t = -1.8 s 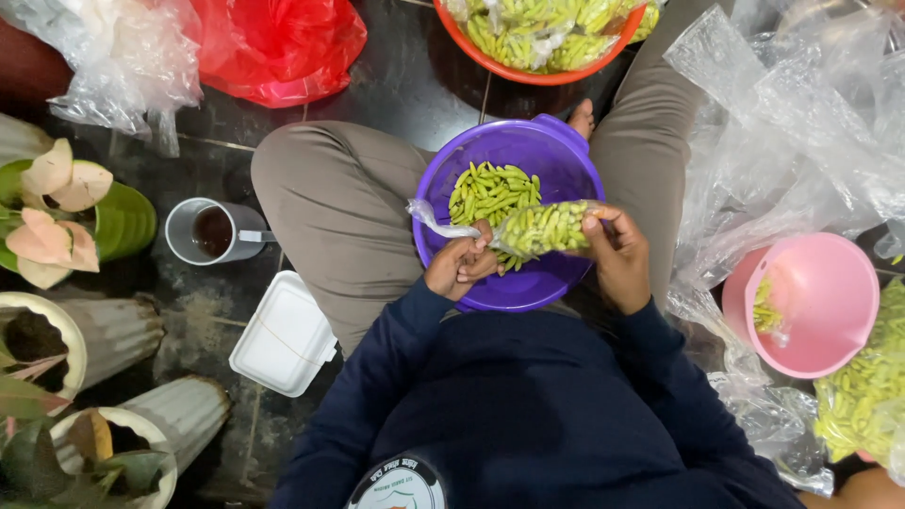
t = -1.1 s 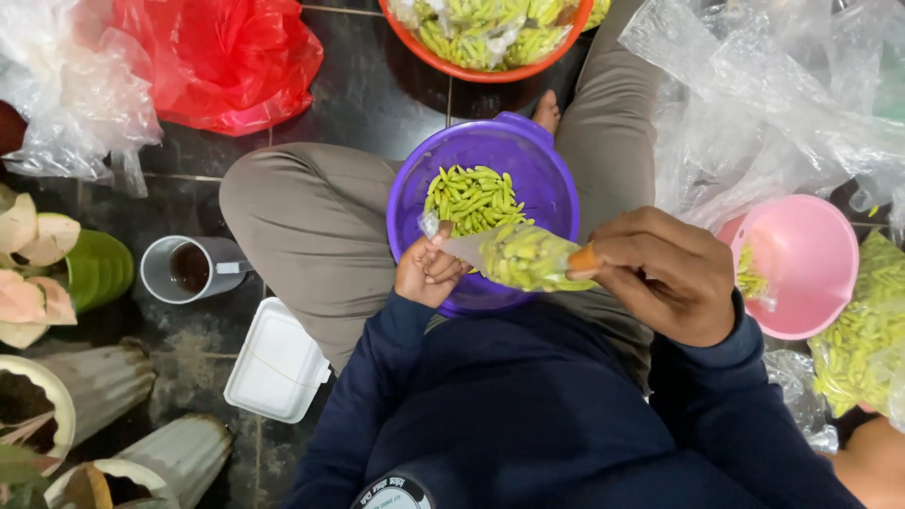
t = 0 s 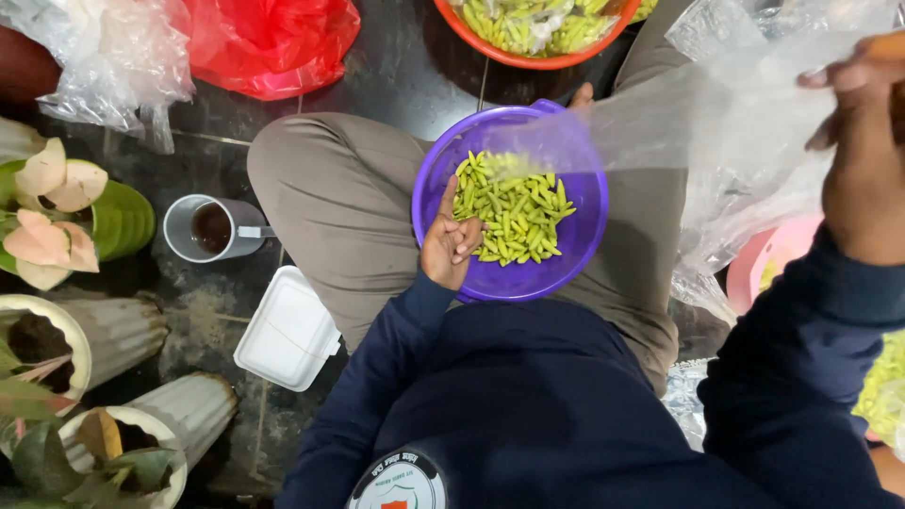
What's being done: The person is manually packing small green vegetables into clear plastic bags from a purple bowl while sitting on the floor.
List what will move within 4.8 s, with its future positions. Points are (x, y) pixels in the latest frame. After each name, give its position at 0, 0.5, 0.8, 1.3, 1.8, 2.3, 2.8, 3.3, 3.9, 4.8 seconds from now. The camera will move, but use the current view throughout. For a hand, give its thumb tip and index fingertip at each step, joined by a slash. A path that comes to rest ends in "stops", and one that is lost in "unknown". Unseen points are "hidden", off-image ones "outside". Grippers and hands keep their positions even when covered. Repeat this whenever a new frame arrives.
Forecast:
clear bag of green chilies: hidden hidden hidden (555, 9) (531, 187) (502, 215) (517, 228) (573, 212) (570, 193) (551, 202)
left hand: (458, 226)/(460, 176) (458, 221)/(463, 174) (460, 216)/(469, 171) (457, 213)/(465, 166) (478, 228)/(487, 180) (492, 240)/(499, 210) (479, 228)/(485, 228) (469, 222)/(477, 203) (476, 224)/(488, 202) (477, 222)/(487, 202)
right hand: (861, 69)/(851, 73) outside (706, 79)/(712, 54) (539, 21)/(545, 2) (569, 172)/(569, 142) (515, 207)/(507, 195) (521, 271)/(505, 192) (610, 212)/(608, 193) (578, 197)/(588, 169) (587, 192)/(581, 182)

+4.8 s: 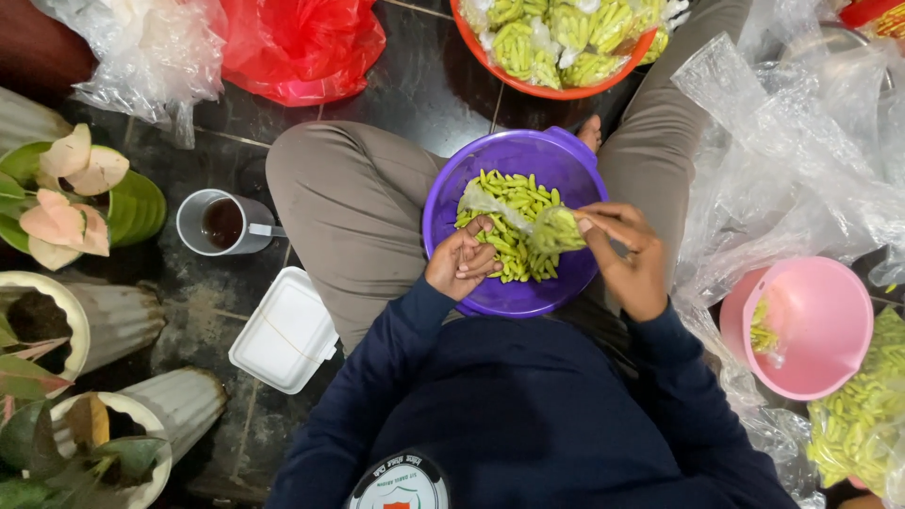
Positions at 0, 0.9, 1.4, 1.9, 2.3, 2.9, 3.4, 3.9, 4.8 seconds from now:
clear bag of green chilies: (549, 229) (566, 241) (686, 197) hidden hidden hidden hidden hidden hidden
clear bag of green chilies: hidden hidden hidden hidden hidden (579, 112) (522, 272) (511, 263) (514, 261)
left hand: (476, 243)/(487, 225) (479, 244)/(488, 231) (477, 242)/(487, 228) (476, 242)/(487, 226) (473, 242)/(483, 229) (479, 246)/(490, 230) (492, 260)/(507, 237) (494, 264)/(509, 234) (482, 260)/(486, 258)
right hand: (583, 222)/(578, 213) (664, 232)/(680, 210) (878, 155)/(860, 158) unknown

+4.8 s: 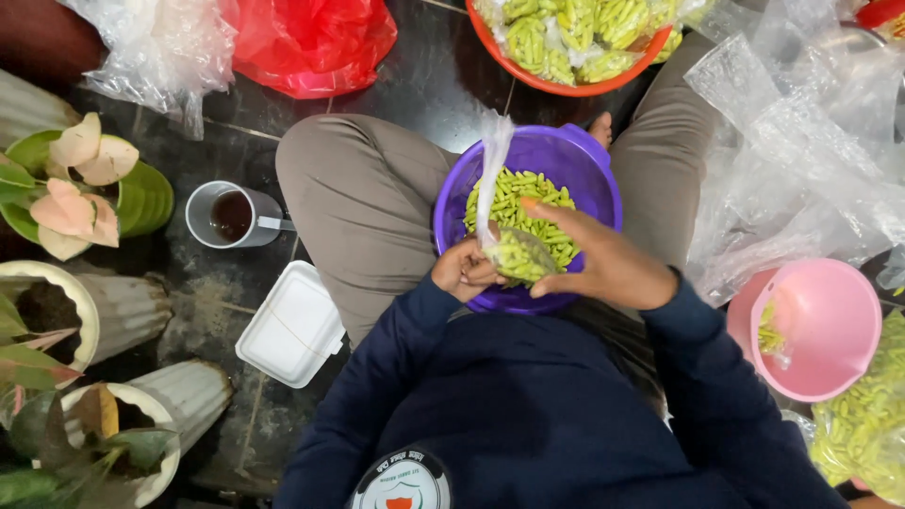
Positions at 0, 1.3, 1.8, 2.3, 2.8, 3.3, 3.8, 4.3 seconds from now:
clear bag of green chilies: (518, 254) (544, 244) (581, 238) (637, 223) (710, 157) (759, 118) (801, 86) hidden
left hand: (485, 253)/(489, 251) (496, 243)/(467, 261) (490, 235)/(464, 253) (498, 248)/(523, 205) (496, 249)/(515, 199) (493, 252)/(506, 197) (485, 253)/(508, 203) (481, 253)/(507, 211)
right hand: (536, 286)/(535, 200) (583, 245)/(586, 238) (635, 235)/(638, 225) (719, 211)/(733, 200) (903, 111)/(890, 126) unknown

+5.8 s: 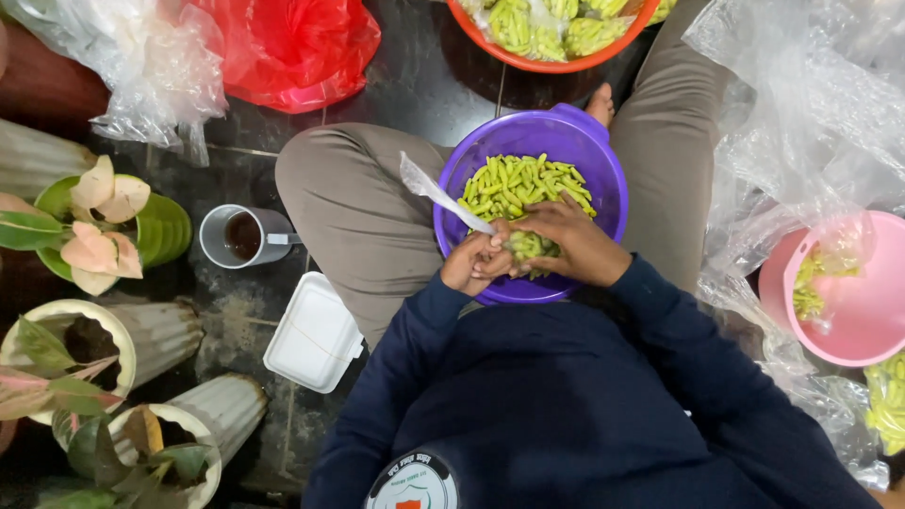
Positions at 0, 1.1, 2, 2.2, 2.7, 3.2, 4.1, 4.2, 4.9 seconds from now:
clear bag of green chilies: (526, 246) (602, 213) (602, 223) (602, 222) (693, 182) hidden hidden hidden hidden
clear bag of green chilies: hidden hidden hidden hidden hidden hidden hidden (533, 32) (525, 239)
left hand: (496, 247)/(496, 241) (488, 235)/(483, 232) (483, 229)/(514, 213) (481, 231)/(519, 200) (472, 225)/(499, 187) (474, 226)/(502, 189) (468, 229)/(496, 192) (468, 229)/(496, 193) (493, 245)/(513, 203)
right hand: (526, 265)/(515, 223) (647, 199)/(642, 190) (667, 207)/(667, 207) (699, 198)/(711, 193) (861, 145)/(822, 157) outside (532, 40)/(521, 5) (530, 33)/(529, 21) (545, 222)/(535, 210)

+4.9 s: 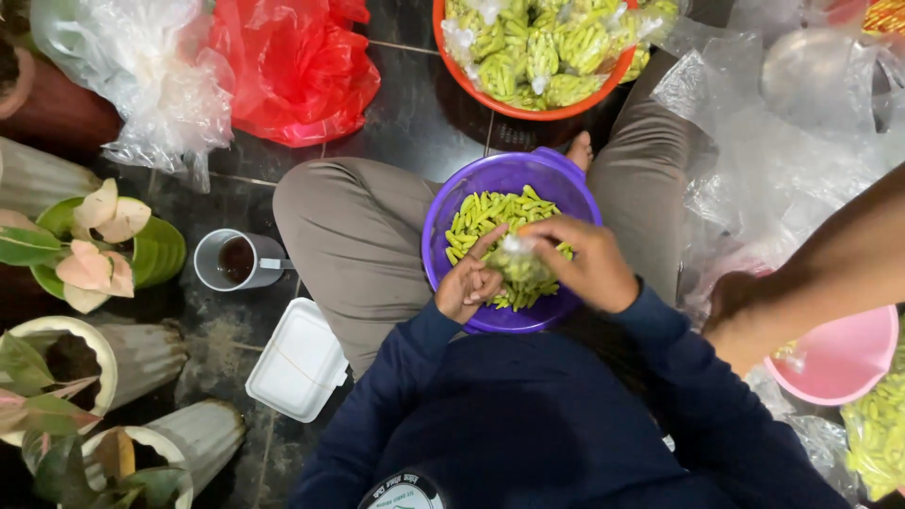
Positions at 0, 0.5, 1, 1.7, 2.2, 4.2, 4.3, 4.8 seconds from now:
clear bag of green chilies: (515, 260) (523, 274) (512, 277) (585, 236) (575, 253) (791, 136) hidden hidden
left hand: (485, 267)/(505, 228) (499, 273)/(499, 280) (484, 271)/(481, 275) (480, 252)/(510, 239) (482, 244)/(514, 230) (470, 242)/(502, 228) (471, 243)/(502, 230) (470, 242)/(496, 236)
right hand: (533, 243)/(523, 232) (589, 209)/(586, 206) (514, 299)/(502, 249) (624, 230)/(617, 221) (620, 243)/(622, 239) (879, 112)/(867, 121) (730, 101)/(743, 75) (597, 74)/(596, 67)

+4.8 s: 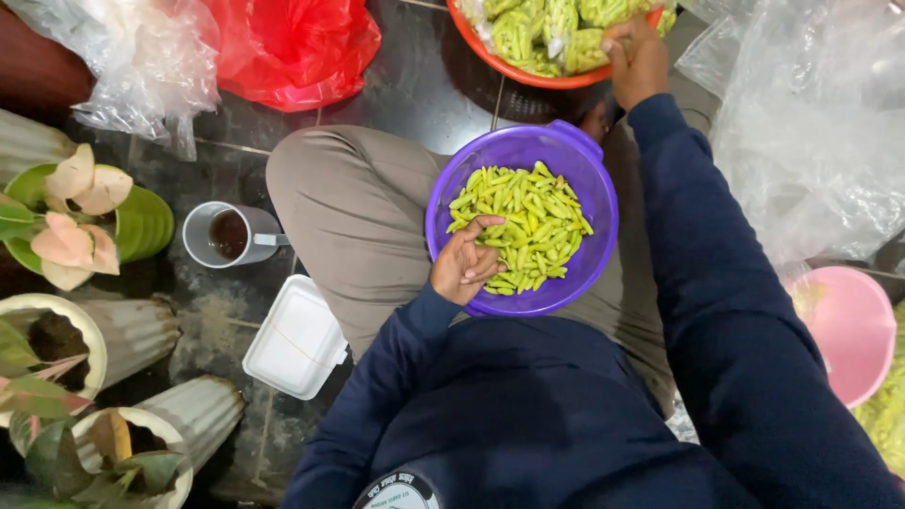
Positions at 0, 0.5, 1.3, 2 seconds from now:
clear bag of green chilies: (590, 49) (550, 207) (540, 245) (535, 260)
left hand: (472, 226)/(500, 220) (499, 242)/(517, 220) (522, 266)/(526, 230) (518, 271)/(530, 237)
right hand: (612, 46)/(611, 38) (600, 204)/(576, 195) (558, 241)/(570, 225) (553, 217)/(554, 172)

